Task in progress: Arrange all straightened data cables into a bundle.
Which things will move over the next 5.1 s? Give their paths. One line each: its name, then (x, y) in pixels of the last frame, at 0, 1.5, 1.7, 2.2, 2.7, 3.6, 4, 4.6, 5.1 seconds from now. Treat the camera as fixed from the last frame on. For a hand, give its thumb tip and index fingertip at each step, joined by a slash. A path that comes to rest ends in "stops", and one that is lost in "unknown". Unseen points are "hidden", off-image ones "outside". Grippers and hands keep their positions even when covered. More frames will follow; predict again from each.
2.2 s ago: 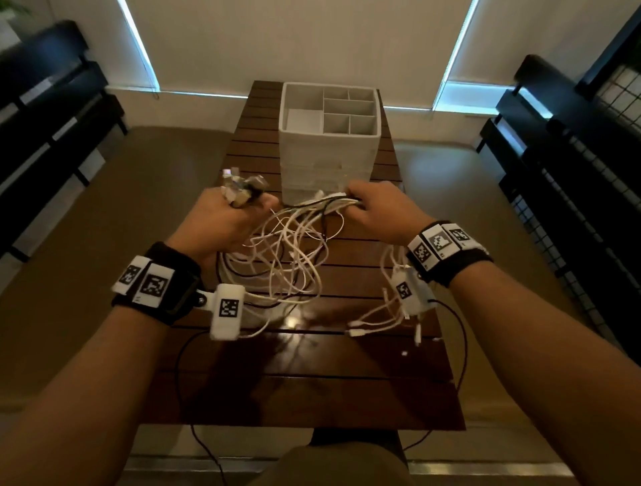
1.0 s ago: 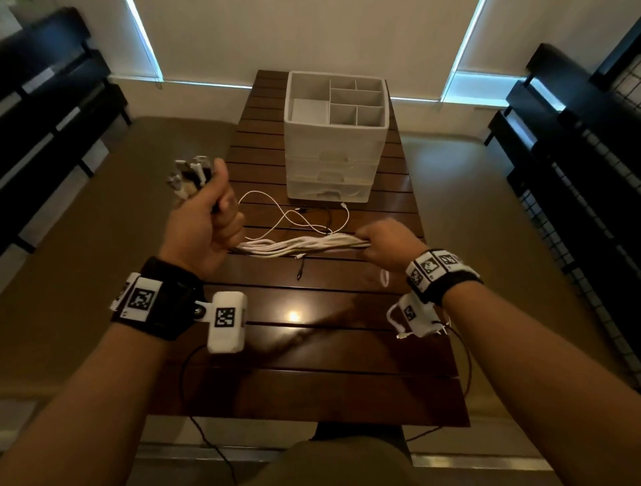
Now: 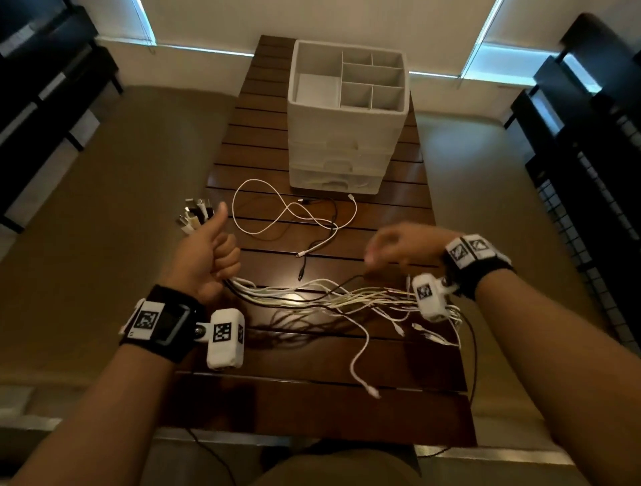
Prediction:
bundle of white and black data cables: (320, 298) (322, 269) (327, 273) (329, 282) (325, 288) (303, 273) (307, 287) (320, 289) (319, 278)
single white data cable: (288, 208) (288, 208) (288, 208) (288, 208) (288, 208) (288, 208) (288, 208) (300, 214) (316, 208)
single black data cable: (327, 234) (310, 238) hidden hidden hidden hidden hidden hidden hidden
left hand: (225, 205)/(209, 246) (312, 187)/(301, 214) (321, 209)/(323, 219) (334, 236)/(330, 219) (327, 232)/(302, 203) (253, 201)/(230, 218) (247, 214)/(221, 231) (262, 221)/(247, 239) (283, 200)/(265, 216)
right hand: (364, 260)/(368, 255) (326, 226)/(324, 225) (325, 183)/(309, 172) (276, 179)/(270, 182) (265, 182)/(264, 202) (365, 282)/(379, 295) (367, 310)/(386, 316) (355, 214)/(362, 235) (337, 203)/(343, 207)

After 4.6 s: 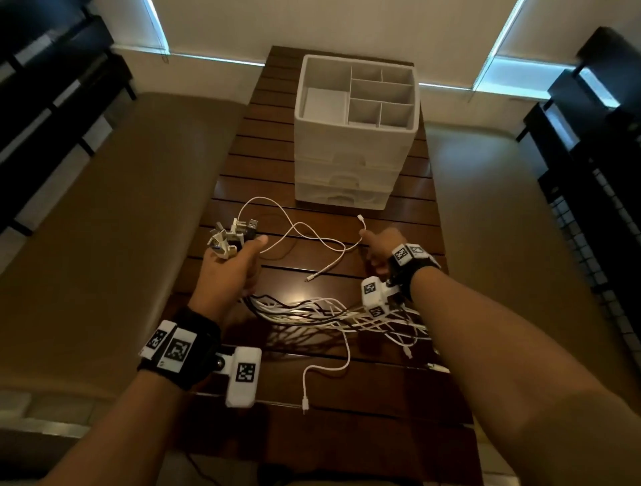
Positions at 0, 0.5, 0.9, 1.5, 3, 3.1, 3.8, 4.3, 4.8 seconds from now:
bundle of white and black data cables: (320, 314) (319, 305) (297, 300) (292, 311) (293, 289) (296, 297) (282, 277) (282, 288) (234, 290)
single white data cable: (303, 230) (317, 232) (273, 243) (184, 265) (296, 248) (306, 238) hidden hidden hidden
left hand: (264, 241)/(246, 261) (284, 222)/(265, 239) (321, 221)/(311, 229) (307, 216)/(298, 250) (145, 168)/(125, 200) (164, 175)/(142, 206) (264, 208)/(236, 234) (214, 204)/(195, 223) (275, 252)/(270, 219)
right hand: (360, 231)/(366, 253) (341, 224)/(347, 228) (305, 292)/(294, 281) (304, 283)/(298, 281) (405, 245)/(416, 262) (395, 257)/(399, 264) (286, 283)/(297, 284) (365, 292)/(368, 301) (266, 203)/(279, 216)

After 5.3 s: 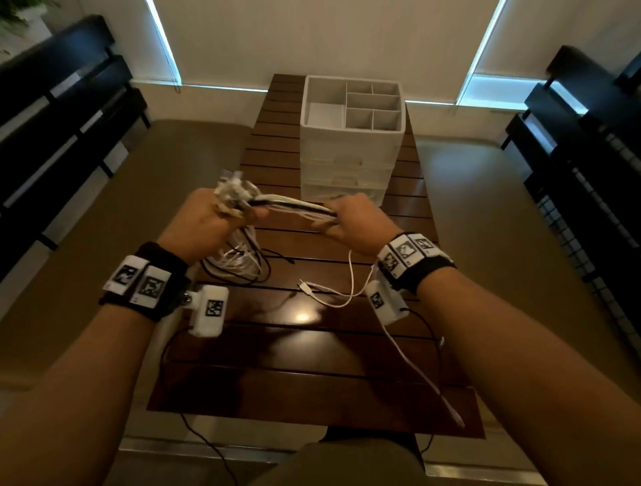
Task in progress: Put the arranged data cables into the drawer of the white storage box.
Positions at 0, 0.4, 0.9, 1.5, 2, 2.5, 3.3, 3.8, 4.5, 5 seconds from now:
bundle of white and black data cables: (255, 225) (226, 227) (259, 262) (288, 277) (279, 264) (274, 263) (291, 278) (300, 274) (266, 243) (272, 234)
left hand: (264, 214)/(263, 211) (215, 215)/(214, 223) (248, 256)/(230, 259) (297, 241)/(301, 250) (268, 240)/(272, 248) (271, 234)/(267, 239) (305, 245)/(292, 256) (244, 187)/(250, 207) (236, 173)/(236, 201) (261, 186)/(233, 157)
right hand: (312, 226)/(326, 229) (372, 214)/(371, 218) (360, 228)/(367, 234) (323, 241)/(333, 241) (384, 241)/(399, 251) (388, 252)/(405, 256) (303, 261)/(299, 218) (415, 240)/(423, 236) (255, 255)/(265, 258) (278, 246)/(293, 251)

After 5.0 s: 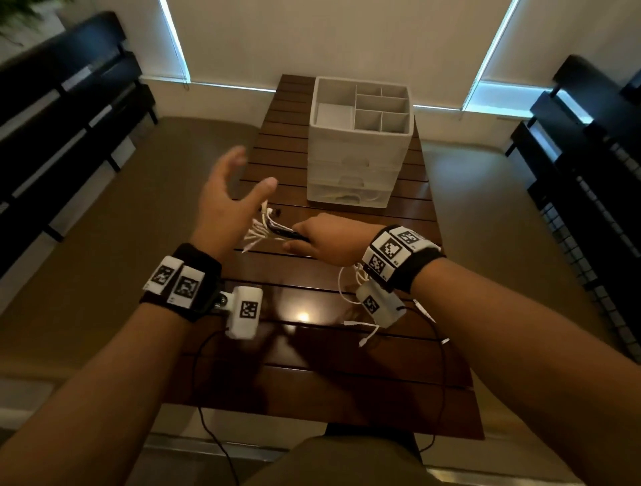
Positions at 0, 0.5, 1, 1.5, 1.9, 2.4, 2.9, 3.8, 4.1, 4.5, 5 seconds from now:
bundle of white and black data cables: (280, 230) (330, 201) (333, 211) (329, 211) (329, 204) (334, 203) (334, 207) (346, 211) (342, 210) (333, 214) (293, 210)
left hand: (272, 183)/(246, 154) (316, 195)/(315, 218) (326, 164)/(336, 197) (347, 169)/(342, 193) (359, 166)/(343, 188) (350, 169)/(338, 182) (341, 163)/(333, 183) (353, 219)/(356, 226) (358, 219)/(354, 231) (340, 216)/(341, 223) (312, 173)/(297, 190)
right hand: (286, 243)/(301, 247) (316, 209)/(331, 216) (339, 181)/(329, 202) (333, 199)/(334, 190) (340, 206)/(338, 190) (340, 225)/(339, 221) (334, 237)/(349, 234) (335, 122)/(350, 166) (341, 138)/(342, 167) (322, 130)/(337, 167) (293, 223)/(297, 223)

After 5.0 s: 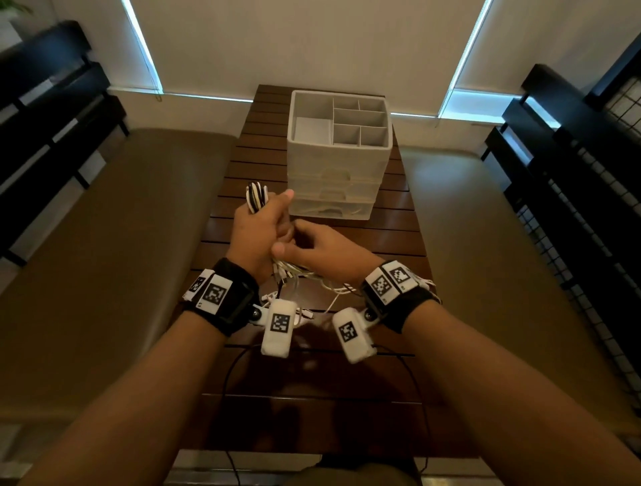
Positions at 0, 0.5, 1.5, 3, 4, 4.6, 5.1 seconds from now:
bundle of white and black data cables: (272, 235) (266, 245) (274, 256) (263, 243) (289, 246) (293, 228) (279, 234)
left hand: (290, 196)/(275, 216) (270, 181)/(255, 214) (294, 199)/(274, 225) (284, 204)/(290, 214) (314, 215)/(308, 225) (309, 191)/(311, 209) (310, 208)/(305, 207)
right hand: (272, 250)/(277, 249) (273, 284)/(280, 281) (297, 256)/(316, 261) (290, 204)/(299, 219) (314, 191)/(332, 215) (307, 178)/(287, 204) (283, 227)/(263, 228)

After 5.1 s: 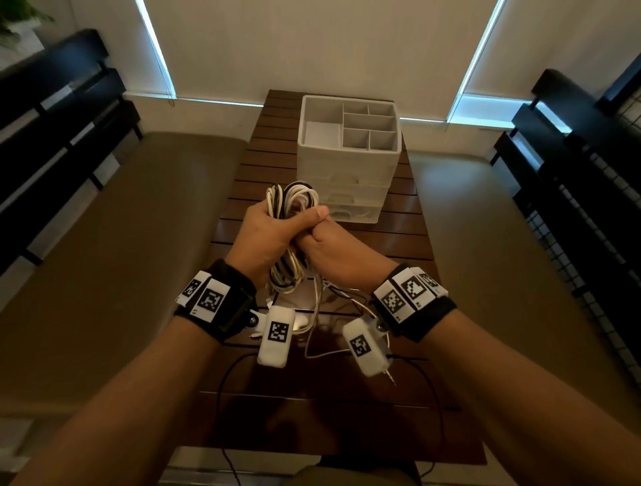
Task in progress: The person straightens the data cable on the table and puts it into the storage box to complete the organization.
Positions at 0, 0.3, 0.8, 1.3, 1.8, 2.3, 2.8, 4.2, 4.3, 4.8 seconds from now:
bundle of white and black data cables: (289, 235) (289, 242) (312, 238) (324, 226) (323, 216) (304, 208) (301, 216) (291, 231) (293, 229) (296, 235)
left hand: (321, 210)/(315, 209) (317, 218)/(314, 220) (339, 229)/(341, 219) (337, 233)/(338, 237) (336, 224)/(335, 231) (339, 189)/(322, 205) (336, 190)/(314, 204) (315, 191)/(317, 207) (314, 190)/(319, 203) (323, 226)/(324, 214)
right hand: (294, 228)/(274, 229) (292, 247)/(282, 241) (306, 131)/(281, 171) (306, 135)/(303, 187) (321, 132)/(322, 176) (289, 240)/(300, 216) (295, 274)/(295, 264) (310, 239)/(315, 237) (312, 233)/(320, 231) (313, 239)/(321, 230)

